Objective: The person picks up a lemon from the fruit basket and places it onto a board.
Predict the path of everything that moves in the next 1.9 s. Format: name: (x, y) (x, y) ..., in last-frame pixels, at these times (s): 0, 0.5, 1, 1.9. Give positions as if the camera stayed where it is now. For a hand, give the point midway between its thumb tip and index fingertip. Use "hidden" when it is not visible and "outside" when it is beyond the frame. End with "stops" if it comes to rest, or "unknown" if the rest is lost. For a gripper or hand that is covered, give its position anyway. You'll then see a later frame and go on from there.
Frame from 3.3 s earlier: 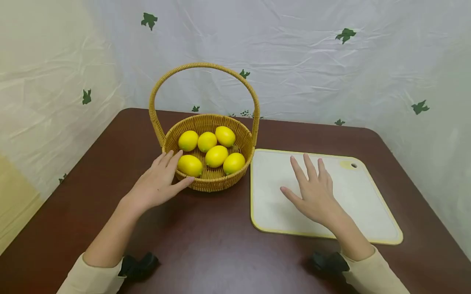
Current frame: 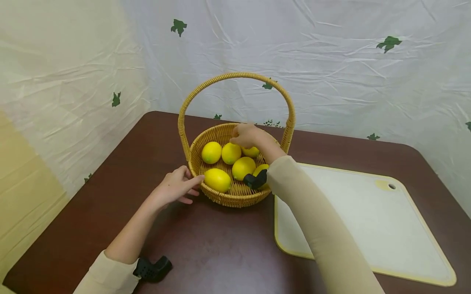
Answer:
yellow lemon: (231, 153) (231, 153) (228, 154) (229, 141)
right hand: (240, 143) (232, 150) (228, 152) (228, 142)

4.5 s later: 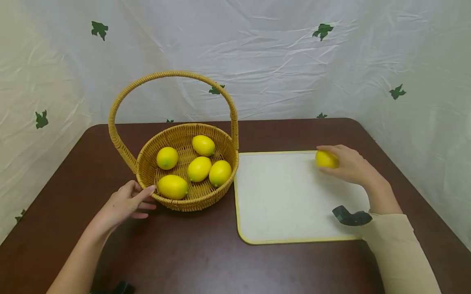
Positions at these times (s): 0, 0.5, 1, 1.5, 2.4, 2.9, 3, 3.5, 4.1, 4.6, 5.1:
right hand: (324, 158) (327, 159) (326, 157) (327, 157) (330, 156) (331, 155) (332, 154) (330, 149) (318, 153) (294, 154) (244, 146)

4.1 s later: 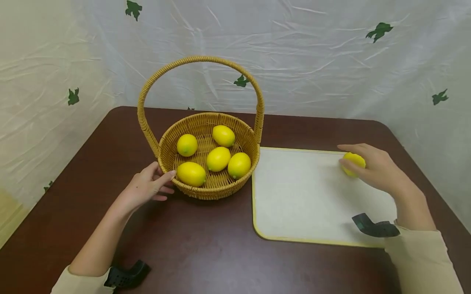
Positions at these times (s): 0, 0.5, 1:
right hand: (344, 156) (320, 154) (270, 141)

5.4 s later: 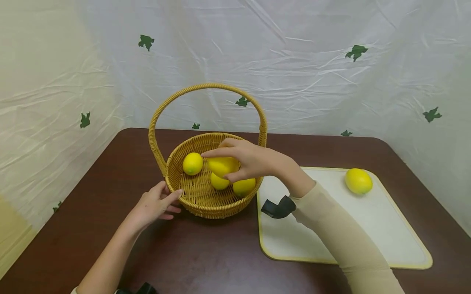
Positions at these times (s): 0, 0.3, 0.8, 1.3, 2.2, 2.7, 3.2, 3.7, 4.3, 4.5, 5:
yellow lemon: (223, 165) (233, 166) (263, 165) (285, 163) (319, 167) (324, 174) (325, 176) (324, 178) (328, 179) stops
right hand: (223, 167) (232, 167) (262, 167) (284, 164) (316, 165) (321, 172) (322, 173) (323, 173) (324, 172) stops

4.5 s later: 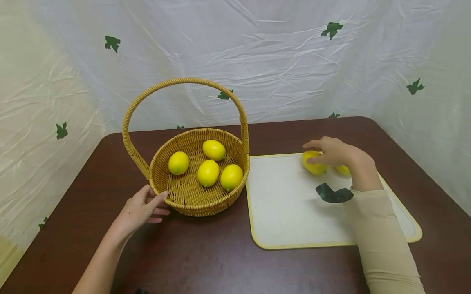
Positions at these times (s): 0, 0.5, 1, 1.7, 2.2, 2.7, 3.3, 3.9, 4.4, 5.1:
right hand: (311, 155) (312, 153) (309, 151) (303, 150) (288, 153) (256, 157) (212, 157) (200, 154) (208, 165) (206, 174)

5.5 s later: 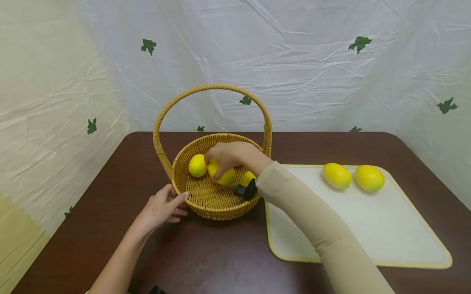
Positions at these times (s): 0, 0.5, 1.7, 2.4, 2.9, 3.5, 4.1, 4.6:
yellow lemon: (222, 171) (222, 169) (263, 165) (292, 165) (298, 172) (298, 175) stops
right hand: (218, 172) (220, 170) (262, 167) (290, 165) (296, 171) (296, 172) (294, 170) (293, 166)

